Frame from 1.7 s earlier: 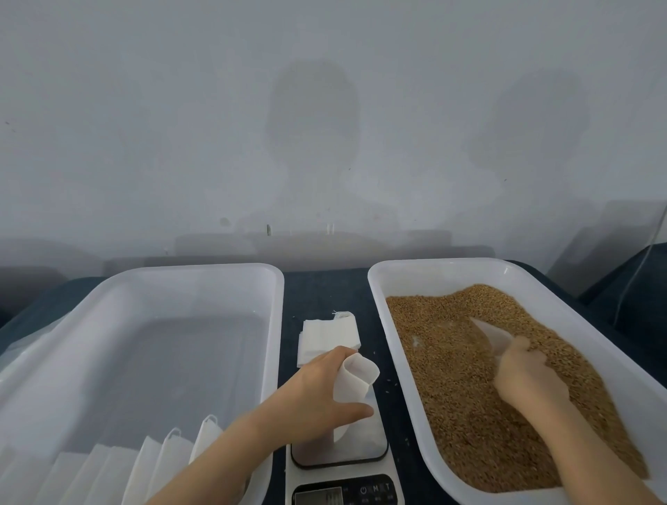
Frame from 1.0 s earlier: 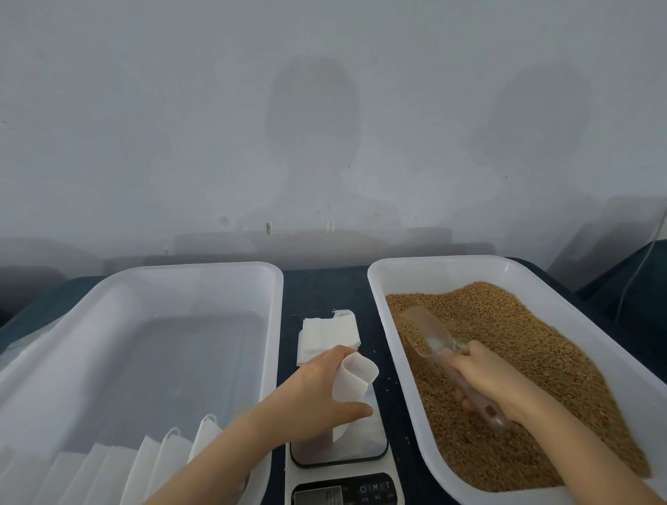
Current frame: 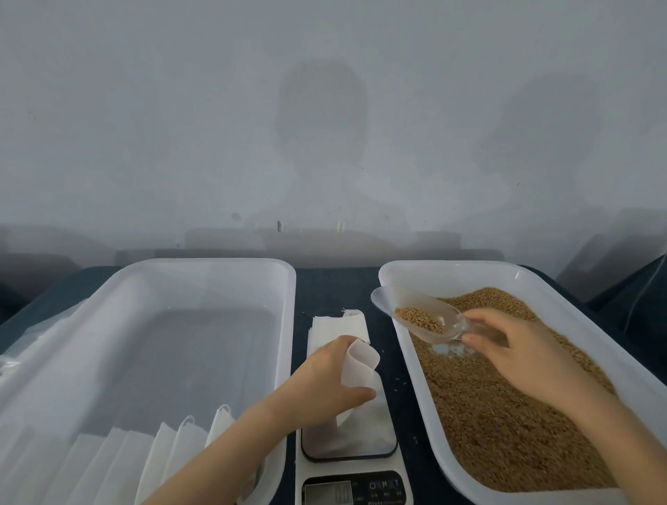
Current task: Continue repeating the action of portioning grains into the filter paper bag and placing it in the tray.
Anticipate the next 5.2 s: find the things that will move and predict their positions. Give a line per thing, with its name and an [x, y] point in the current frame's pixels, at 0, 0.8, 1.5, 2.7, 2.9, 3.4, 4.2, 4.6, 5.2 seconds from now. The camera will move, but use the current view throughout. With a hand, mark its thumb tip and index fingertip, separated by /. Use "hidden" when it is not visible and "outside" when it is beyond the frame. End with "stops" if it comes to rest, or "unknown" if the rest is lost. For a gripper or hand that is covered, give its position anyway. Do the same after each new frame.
clear plastic scoop: [438, 323] [423, 344] [404, 332] [445, 349] [441, 349] [444, 348] [448, 344] [451, 347] [467, 349]
left hand: [377, 388]/[364, 340] [386, 390]/[371, 349] [387, 384]/[365, 362] [378, 384]/[365, 356] stops
right hand: [460, 342]/[449, 319] [442, 330]/[419, 306] [454, 313]/[407, 297] [459, 363]/[464, 353] [455, 362]/[457, 356] [437, 356]/[456, 354] [451, 354]/[469, 354] [462, 357]/[470, 357] [487, 350]/[486, 337]

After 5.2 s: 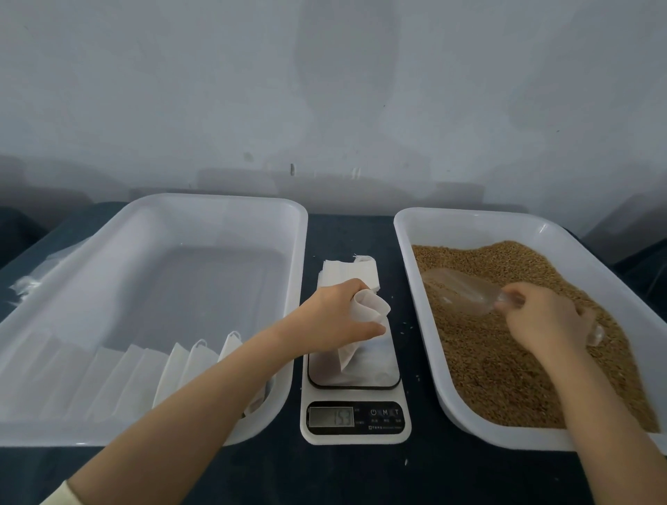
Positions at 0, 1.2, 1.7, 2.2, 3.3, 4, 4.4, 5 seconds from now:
clear plastic scoop: [479, 297] [432, 278] [426, 279] [427, 278] [481, 308] [493, 315] stops
white filter paper bag: [360, 323] [355, 327] [351, 339] [353, 340] [357, 327] [353, 333] [379, 317] [361, 321]
left hand: [384, 321]/[372, 293] [388, 321]/[374, 291] [388, 320]/[375, 293] [387, 320]/[375, 293] [383, 316]/[371, 293] [382, 326]/[374, 290] [364, 304]/[358, 297] [350, 308]/[345, 302]
right hand: [500, 298]/[501, 287] [465, 269]/[448, 249] [461, 268]/[443, 249] [463, 264]/[446, 247] [500, 319]/[508, 319] [368, 306]/[364, 304] [383, 292]/[378, 280] [377, 305]/[374, 288]

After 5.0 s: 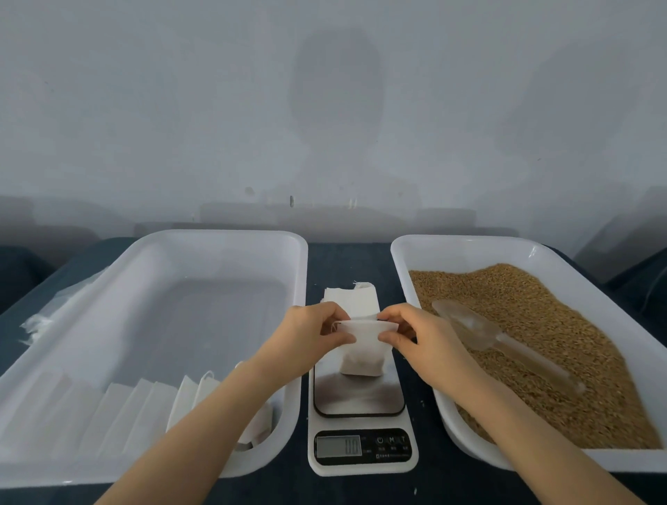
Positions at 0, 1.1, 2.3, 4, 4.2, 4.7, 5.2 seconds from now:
white filter paper bag: [364, 348] [364, 349] [369, 358] [63, 389] [103, 362] stops
left hand: [353, 335]/[348, 330] [355, 340]/[347, 326] [370, 351]/[366, 343] [108, 348]/[104, 335] [264, 309]/[245, 296] [295, 345]/[303, 322] [327, 318]/[332, 288]
right hand: [379, 332]/[375, 315] [383, 330]/[379, 315] [370, 355]/[366, 355] [380, 339]/[367, 335] [380, 337]/[367, 332] [383, 332]/[370, 326] [383, 329]/[368, 325]

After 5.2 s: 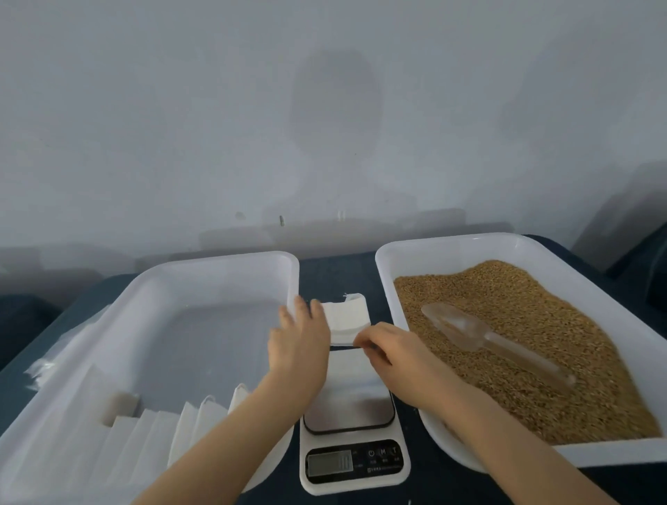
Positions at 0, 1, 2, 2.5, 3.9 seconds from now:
white filter paper bag: hidden [353, 317] [349, 324] [368, 357] [342, 333]
left hand: [312, 335]/[316, 305] [334, 322]/[339, 323] [331, 303]/[346, 306] [353, 338]/[363, 340] [349, 326]/[347, 338]
right hand: [364, 341]/[350, 338] [367, 343]/[351, 345] [364, 310]/[358, 320] [372, 324]/[373, 340] [345, 335]/[330, 326]

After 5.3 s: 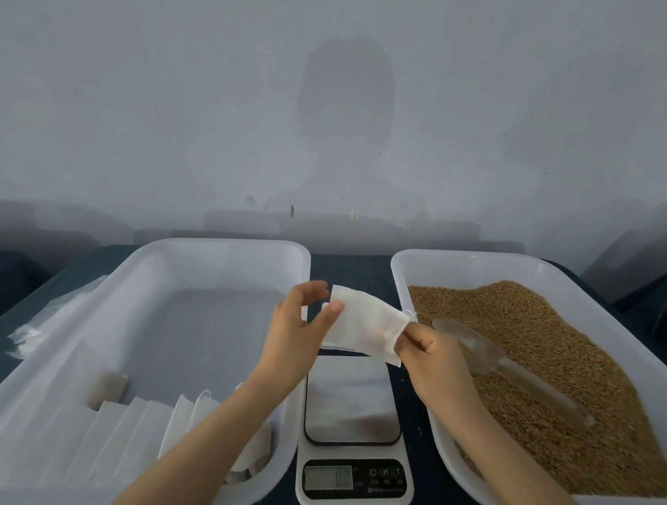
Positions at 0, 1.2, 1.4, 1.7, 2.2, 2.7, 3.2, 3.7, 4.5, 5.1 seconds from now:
clear plastic scoop: [494, 359] [494, 359] [494, 359] [476, 352] [462, 337] [442, 354] [467, 341] [462, 318] [434, 341] [419, 335]
white filter paper bag: [366, 324] [363, 344] [361, 347] [358, 361] [361, 370] [360, 371] [360, 371] [358, 369] [356, 378] [354, 381]
left hand: [339, 302]/[332, 289] [387, 365]/[374, 310] [386, 358]/[371, 314] [385, 363]/[373, 317] [386, 374]/[376, 332] [385, 374]/[374, 334] [385, 374]/[375, 334] [384, 371]/[376, 330] [386, 371]/[378, 325] [390, 375]/[382, 318]
right hand: [384, 329]/[373, 329] [398, 316]/[386, 314] [439, 317]/[442, 306] [499, 366]/[491, 361] [461, 348]/[483, 323] [431, 353]/[445, 336] [447, 358]/[461, 345] [478, 342]/[480, 325] [452, 336]/[440, 312] [435, 310]/[417, 286]

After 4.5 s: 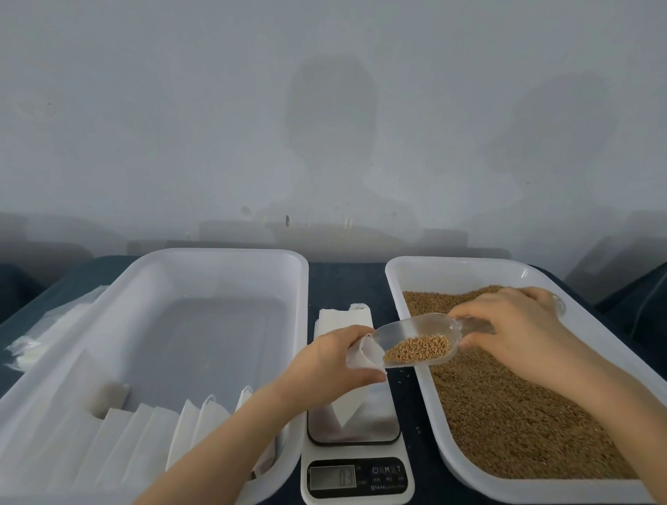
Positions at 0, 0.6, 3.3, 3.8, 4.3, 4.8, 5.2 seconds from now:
clear plastic scoop: [432, 337] [420, 332] [447, 369] [477, 346] [439, 327] [410, 325] [402, 324]
left hand: [385, 372]/[376, 329] [389, 375]/[380, 322] [381, 374]/[372, 316] [381, 371]/[370, 316] [380, 367]/[369, 313] [384, 365]/[367, 310] [386, 365]/[369, 306]
right hand: [447, 336]/[435, 314] [431, 312]/[413, 290] [447, 374]/[472, 359] [481, 373]/[494, 363] [459, 331]/[451, 309] [432, 306]/[420, 290] [421, 300]/[407, 287]

